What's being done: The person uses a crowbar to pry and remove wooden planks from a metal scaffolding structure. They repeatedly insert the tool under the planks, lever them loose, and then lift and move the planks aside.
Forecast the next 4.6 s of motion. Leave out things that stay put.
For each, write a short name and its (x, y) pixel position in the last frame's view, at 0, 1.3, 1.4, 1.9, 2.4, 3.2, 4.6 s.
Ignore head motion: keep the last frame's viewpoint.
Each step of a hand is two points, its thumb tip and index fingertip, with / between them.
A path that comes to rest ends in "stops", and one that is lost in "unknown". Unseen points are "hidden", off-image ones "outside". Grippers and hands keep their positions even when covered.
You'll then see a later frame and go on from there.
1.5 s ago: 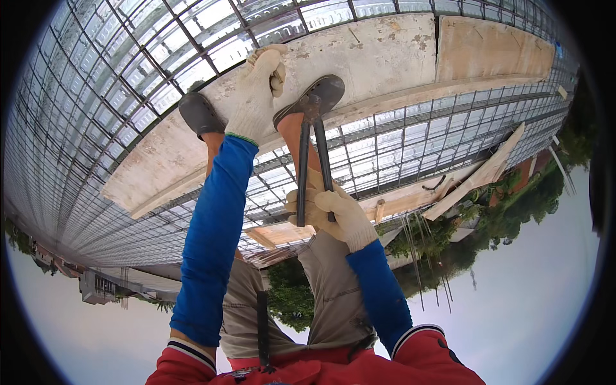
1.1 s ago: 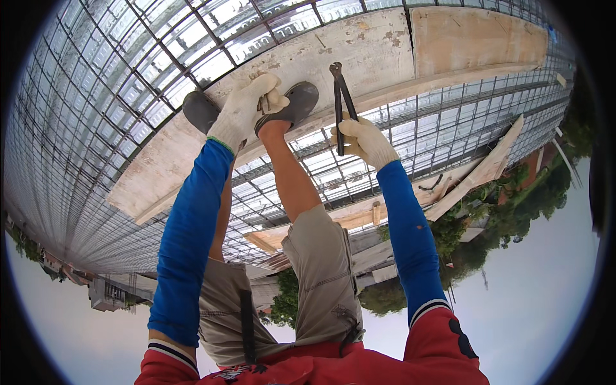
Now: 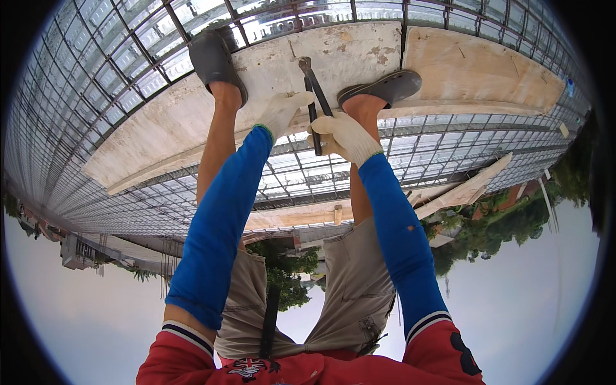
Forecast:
long black-handled pincers: (314, 99) (316, 91) (315, 94) (355, 161) (367, 132) (412, 77) (450, 143)
rusty nail: (292, 49) (291, 48) (292, 46) (337, 102) hidden hidden hidden
left hand: (311, 94)/(306, 105) (312, 65)/(320, 74) (316, 67)/(318, 78) (356, 135)/(358, 146) (375, 46)/(374, 54) (404, 75)/(397, 85) (458, 75)/(451, 83)
right hand: (316, 123)/(313, 123) (320, 121)/(334, 119) (318, 122)/(327, 123) (359, 200)/(369, 194) (366, 176)/(356, 156) (422, 96)/(409, 94) (445, 184)/(434, 179)

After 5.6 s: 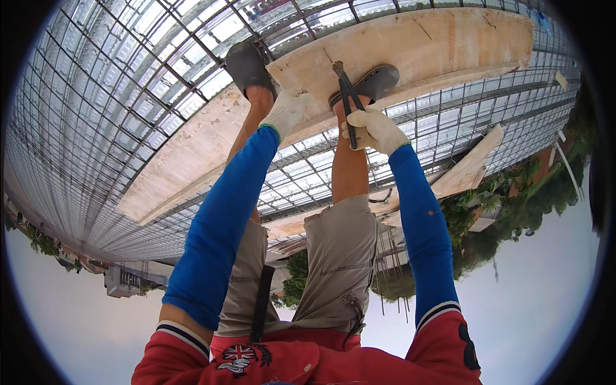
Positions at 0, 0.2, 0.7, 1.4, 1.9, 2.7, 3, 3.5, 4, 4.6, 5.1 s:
long black-handled pincers: (347, 99) (343, 95) (348, 96) (342, 98) (341, 97) (341, 103) (347, 102) (345, 103) (344, 97) (348, 101) (367, 158)
rusty nail: (327, 54) (327, 54) (327, 54) (325, 53) (325, 57) (327, 59) (324, 58) (325, 57) (325, 57) (328, 59) (362, 96)
left hand: (312, 93)/(310, 99) (315, 94)/(310, 99) (349, 83)/(338, 96) (348, 85)/(344, 98) (350, 91)/(344, 106) (334, 92)/(330, 98) (351, 82)/(341, 95) (348, 84)/(341, 98) (349, 75)/(344, 86) (347, 78)/(345, 89) (368, 115)/(359, 130)
right hand: (351, 117)/(347, 119) (349, 116)/(345, 114) (354, 120)/(351, 121) (333, 119)/(338, 125) (337, 122)/(346, 119) (338, 133)/(352, 123) (350, 135)/(351, 127) (345, 131)/(342, 117) (347, 127)/(360, 115) (350, 130)/(363, 116) (356, 188)/(361, 184)

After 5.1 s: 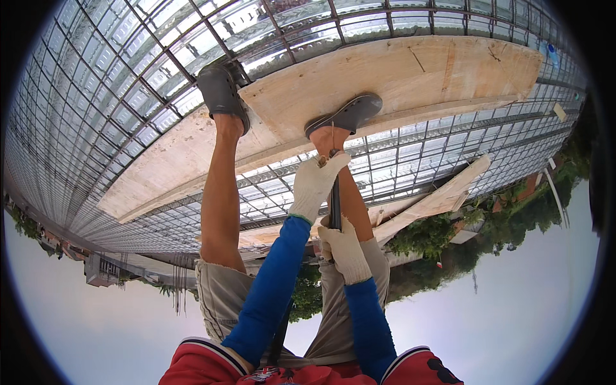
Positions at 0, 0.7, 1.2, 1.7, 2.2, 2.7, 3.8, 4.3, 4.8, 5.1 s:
long black-handled pincers: (334, 197) (409, 184) (434, 145) (454, 129) (443, 107) (434, 106) (428, 107) (433, 97) (438, 108) (482, 164)
bunch of rusty nails: (322, 162) (387, 100) (396, 101) (395, 97) (392, 98) (404, 90) hidden hidden hidden hidden
rusty nail: (417, 60) (417, 60) (417, 60) (417, 60) (417, 60) (417, 60) (415, 56) (412, 56) (419, 65) (483, 123)
left hand: (339, 153)/(330, 165) (397, 68)/(391, 83) (420, 67)/(413, 81) (417, 93)/(405, 98) (407, 103)/(397, 106) (421, 90)/(413, 93) (428, 83)/(414, 90) (430, 80)/(433, 86) (437, 99)/(434, 107) (466, 132)/(466, 142)
right hand: (319, 228)/(324, 223) (408, 226)/(389, 200) (430, 169)/(426, 164) (454, 150)/(451, 149) (449, 126)/(443, 124) (440, 125)/(432, 120) (430, 125)/(435, 132) (438, 125)/(446, 118) (445, 137)/(452, 132) (482, 193)/(487, 190)

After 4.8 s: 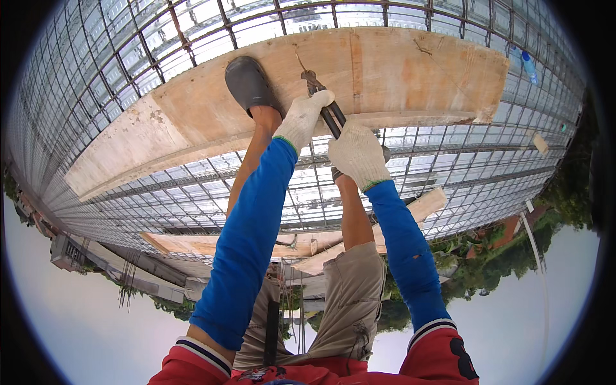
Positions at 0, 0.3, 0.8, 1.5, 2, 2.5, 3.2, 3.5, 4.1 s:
long black-handled pincers: (328, 110) (400, 185) (396, 216) (422, 103) (421, 89) (420, 87) (428, 111) (433, 146) (432, 141)
bunch of rusty nails: hidden hidden (414, 137) (409, 92) (424, 105) (399, 107) (419, 91) (429, 83) (412, 67)
rusty nail: (299, 60) (392, 125) hidden hidden hidden hidden hidden hidden hidden
rusty nail: (417, 44) (417, 44) (417, 44) (417, 44) (417, 44) (417, 44) (427, 64) hidden hidden
left hand: (329, 99)/(327, 110) (367, 138)/(372, 153) (431, 147)/(420, 150) (430, 88)/(420, 92) (440, 89)/(438, 102) (418, 96)/(413, 102) (441, 107)/(424, 114) (443, 88)/(432, 98) (422, 73)/(409, 70)
right hand: (336, 143)/(348, 139) (396, 223)/(407, 220) (391, 258)/(390, 223) (422, 129)/(418, 123) (421, 109)/(414, 109) (420, 108)/(416, 107) (425, 142)/(428, 146) (433, 185)/(432, 173) (439, 170)/(424, 152)

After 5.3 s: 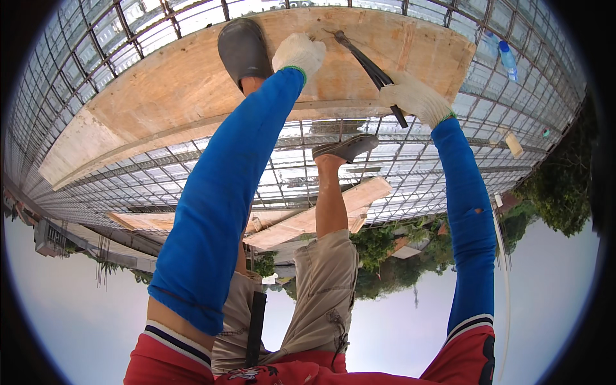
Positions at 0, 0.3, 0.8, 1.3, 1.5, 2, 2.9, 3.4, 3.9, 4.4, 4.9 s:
long black-handled pincers: (371, 71) (355, 78) (348, 70) (333, 82) (348, 89) (406, 207) (411, 247) (406, 264) (400, 259) (394, 282) (409, 308)
bunch of rusty nails: (310, 39) (303, 39) (245, 62) (192, 93) (196, 83) (332, 103) (438, 237) (444, 243) (431, 235) (434, 255) (426, 252)
rusty nail with thin wire: (328, 32) (326, 32) (323, 32) (325, 32) (334, 38) (438, 136) (441, 212) (437, 228) (434, 237) (431, 246) (428, 255)
left hand: (318, 46)/(308, 48) (313, 46)/(304, 49) (261, 66)/(253, 73) (208, 87)/(207, 97) (214, 82)/(213, 88) (355, 121)/(356, 117) (436, 247)/(434, 243) (442, 250)/(439, 248) (431, 245)/(423, 238) (434, 258)/(434, 255) (423, 256)/(428, 251)
right hand: (385, 96)/(390, 96) (355, 101)/(363, 110) (354, 103)/(368, 93) (328, 107)/(328, 109) (348, 143)/(363, 138) (388, 257)/(377, 232) (401, 266)/(421, 257) (387, 294)/(392, 278) (387, 281)/(404, 273) (375, 314)/(379, 296) (394, 341)/(386, 328)

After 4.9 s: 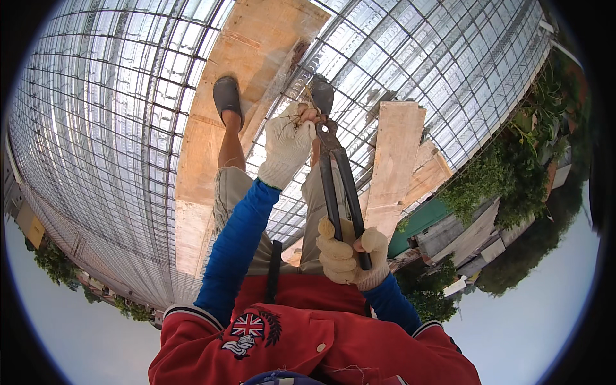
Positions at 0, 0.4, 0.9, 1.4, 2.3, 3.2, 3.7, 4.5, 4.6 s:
long black-handled pincers: (339, 185) (348, 187) (338, 191) (337, 196) (273, 202) (314, 235) (345, 238) (338, 252) (323, 252)
bunch of rusty nails: (299, 116) (310, 117) (301, 105) (297, 110) (197, 53) (341, 183) (372, 200) (331, 237) (325, 246)
left hand: (309, 122)/(312, 114) (318, 117)/(318, 108) (311, 112)/(314, 113) (301, 115)/(303, 111) (213, 51)/(210, 56) (344, 190)/(341, 190) (386, 190)/(381, 192) (330, 243)/(322, 237) (324, 252)/(316, 245)
right hand: (350, 246)/(321, 225) (340, 232)/(341, 206) (339, 246)/(331, 222) (337, 252)/(323, 232) (254, 243)/(270, 237) (307, 268)/(315, 249) (335, 260)/(337, 245) (324, 255)/(326, 259) (307, 260)/(310, 262)

